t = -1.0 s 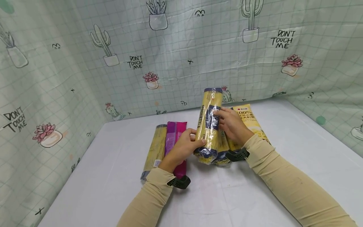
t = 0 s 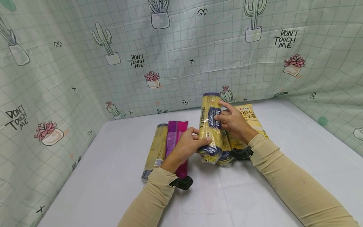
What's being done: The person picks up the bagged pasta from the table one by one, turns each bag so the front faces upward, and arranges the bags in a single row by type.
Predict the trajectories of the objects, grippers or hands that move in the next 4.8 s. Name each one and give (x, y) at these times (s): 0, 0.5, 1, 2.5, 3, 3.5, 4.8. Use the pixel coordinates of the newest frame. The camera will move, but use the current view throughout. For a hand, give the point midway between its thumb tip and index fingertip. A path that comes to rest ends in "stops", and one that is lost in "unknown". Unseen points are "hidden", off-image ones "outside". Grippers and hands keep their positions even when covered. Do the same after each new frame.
clear spaghetti bag with blue ends: (211, 127) (210, 128) (208, 127) (204, 131) (204, 133) (204, 136) (204, 137)
left hand: (208, 137) (209, 135) (207, 134) (203, 142) (203, 143) (200, 141) (205, 148)
right hand: (218, 109) (216, 110) (212, 109) (210, 112) (208, 114) (208, 116) (206, 120)

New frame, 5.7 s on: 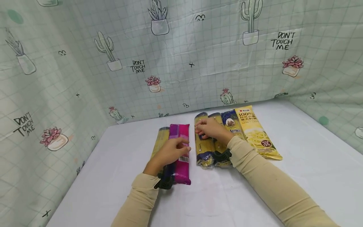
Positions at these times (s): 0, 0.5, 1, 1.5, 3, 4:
left hand: (191, 145) (183, 147) (178, 150) (175, 150) (179, 151) (179, 146)
right hand: (197, 125) (194, 125) (191, 126) (188, 131) (185, 134) (185, 129)

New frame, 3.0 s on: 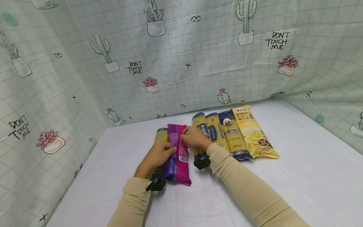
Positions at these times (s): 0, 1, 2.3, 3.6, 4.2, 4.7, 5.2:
pink and purple pasta bag: (178, 154) (178, 151) (181, 146) (184, 138) (185, 132) stops
left hand: (176, 151) (176, 146) (178, 136) (184, 140) stops
right hand: (183, 135) (182, 129) (187, 126) (188, 121) (190, 115) (190, 113) (187, 113)

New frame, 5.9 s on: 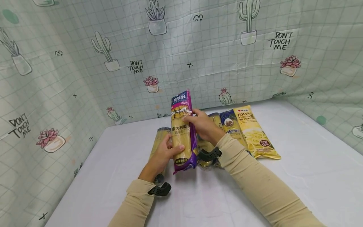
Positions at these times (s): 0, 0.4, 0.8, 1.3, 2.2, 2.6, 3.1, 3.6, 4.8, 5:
right hand: (185, 115) (186, 115) (187, 118) (191, 115) (195, 113) (194, 111) (192, 105) (190, 107) (190, 119) (190, 119)

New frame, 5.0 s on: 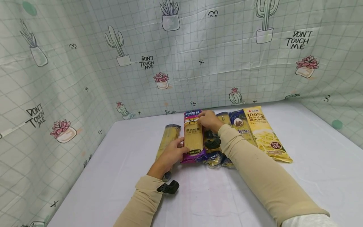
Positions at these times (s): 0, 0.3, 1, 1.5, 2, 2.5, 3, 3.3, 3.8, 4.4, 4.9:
left hand: (190, 142) (190, 143) (190, 144) (191, 146) (186, 141) (171, 136) (164, 136) (164, 139) (162, 145) (163, 154) (165, 154)
right hand: (199, 118) (199, 119) (198, 122) (200, 122) (198, 123) (191, 125) (180, 136) (176, 143) (172, 149) stops

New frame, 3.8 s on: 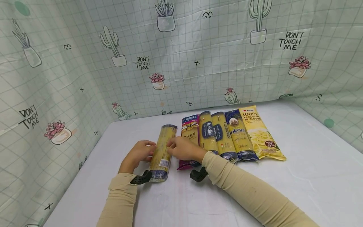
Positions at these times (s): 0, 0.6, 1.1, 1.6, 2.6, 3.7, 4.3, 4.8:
clear spaghetti bag with blue ends: (163, 153) (163, 153) (164, 152) (163, 151) (168, 142) (179, 126) (181, 121) (185, 118)
left hand: (158, 145) (159, 154) (161, 154) (161, 151) (165, 143) (178, 132) (183, 129) (183, 129)
right hand: (169, 148) (169, 150) (169, 150) (169, 149) (174, 134) (179, 118) (180, 115) (186, 111)

